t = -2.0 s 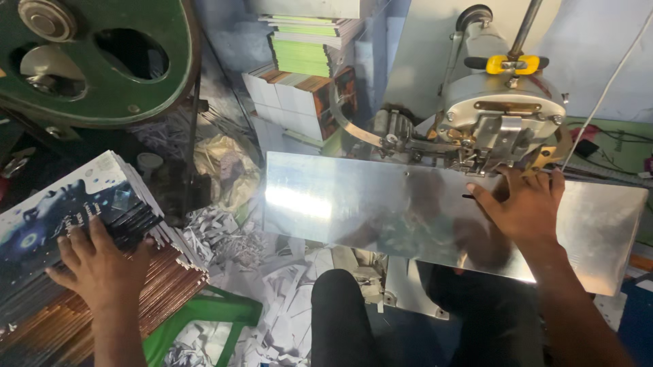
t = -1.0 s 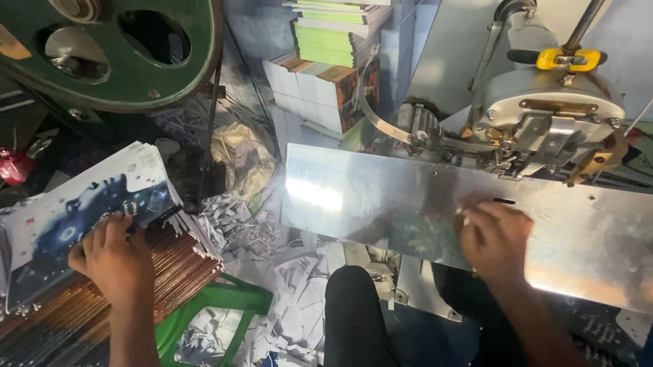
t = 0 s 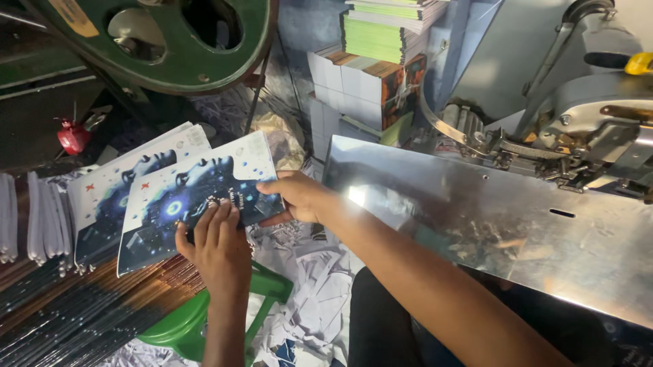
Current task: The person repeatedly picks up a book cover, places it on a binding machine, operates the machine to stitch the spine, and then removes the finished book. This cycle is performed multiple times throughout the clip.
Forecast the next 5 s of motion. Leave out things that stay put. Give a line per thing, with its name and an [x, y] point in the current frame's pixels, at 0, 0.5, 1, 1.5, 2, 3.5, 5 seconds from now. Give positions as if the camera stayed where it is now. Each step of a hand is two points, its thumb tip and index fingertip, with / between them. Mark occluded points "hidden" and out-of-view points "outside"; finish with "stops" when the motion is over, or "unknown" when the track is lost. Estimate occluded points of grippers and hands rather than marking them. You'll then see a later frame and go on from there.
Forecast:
blue and white booklet with face cover: [199, 201] [276, 198] [362, 204] [376, 209] [371, 198] [363, 177] [441, 209]
left hand: [239, 223]/[235, 210] [217, 183]/[205, 157] [307, 174]/[299, 150] [311, 177]/[306, 173] [310, 232]/[311, 210] [287, 132]/[295, 135] [386, 156]/[372, 162]
right hand: [258, 185]/[254, 184] [342, 202]/[331, 189] [426, 214]/[413, 196] [445, 224]/[432, 207] [441, 217]/[429, 202] [429, 183]/[418, 173] [517, 193]/[521, 205]

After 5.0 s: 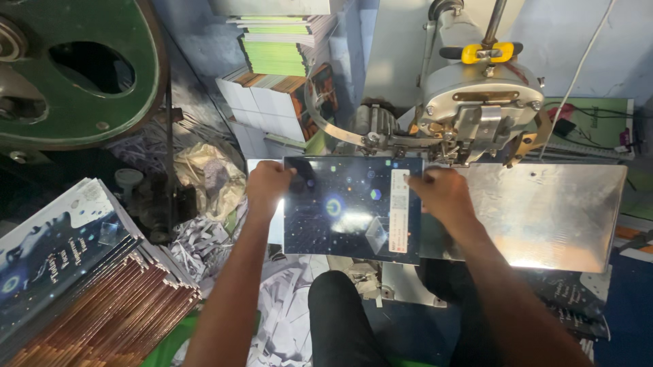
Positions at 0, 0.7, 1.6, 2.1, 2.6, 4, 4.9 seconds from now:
blue and white booklet with face cover: [352, 209] [405, 211] [408, 216] [427, 218] [450, 220] [498, 222] [517, 225]
left hand: [294, 170]/[283, 178] [342, 174]/[330, 178] [348, 175]/[339, 180] [361, 188]/[360, 175] [381, 188]/[383, 175] [423, 199]/[429, 175] [439, 207]/[442, 180]
right hand: [408, 180]/[416, 190] [465, 187]/[486, 193] [471, 202]/[480, 163] [488, 204]/[499, 163] [514, 204]/[526, 164] [474, 188]/[484, 164] [501, 201]/[500, 170]

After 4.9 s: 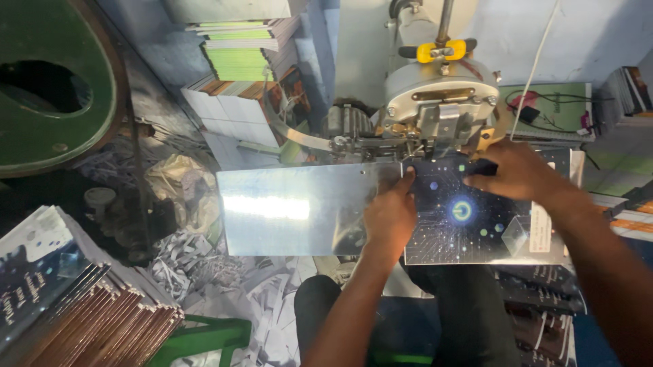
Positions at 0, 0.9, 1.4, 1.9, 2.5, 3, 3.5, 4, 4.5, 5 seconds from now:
blue and white booklet with face cover: [486, 209] [553, 207] [626, 210] outside [593, 236] [558, 254] stops
left hand: [411, 198]/[412, 171] [420, 213]/[412, 200] [421, 213]/[414, 205] [423, 214]/[416, 201] [423, 211]/[417, 199] [423, 212]/[417, 200] [419, 214]/[414, 199] [408, 211]/[410, 209] [361, 227]/[358, 207] [137, 266]/[81, 245]
right hand: [470, 186]/[468, 155] [574, 180]/[579, 156] outside outside [584, 276]/[588, 252] [626, 241]/[621, 214] [534, 183]/[551, 145] [421, 182]/[461, 145] [422, 182]/[454, 159] [420, 178]/[452, 152]

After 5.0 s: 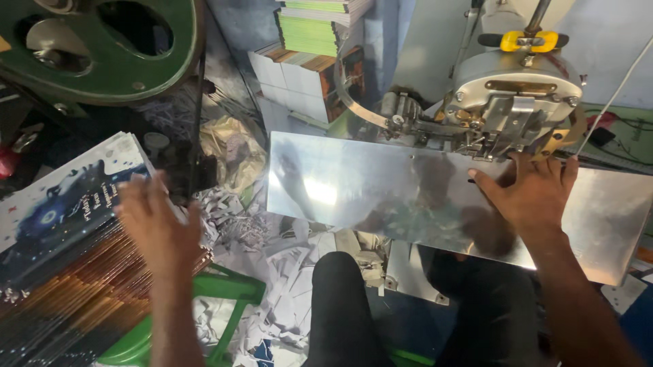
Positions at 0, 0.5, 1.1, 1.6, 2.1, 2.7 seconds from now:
blue and white booklet with face cover: [63, 209] [74, 207] [104, 207] [122, 214] [137, 219] [187, 215]
left hand: [197, 204]/[159, 174] [139, 210]/[121, 198] [148, 210]/[148, 201] [175, 216]/[169, 201] [195, 234]/[187, 213] [201, 247]/[205, 226]
right hand: [473, 178]/[513, 159] [469, 180]/[509, 159] [402, 194]/[406, 182] [272, 185]/[273, 184] [206, 191]/[208, 198] [260, 203]/[254, 196]

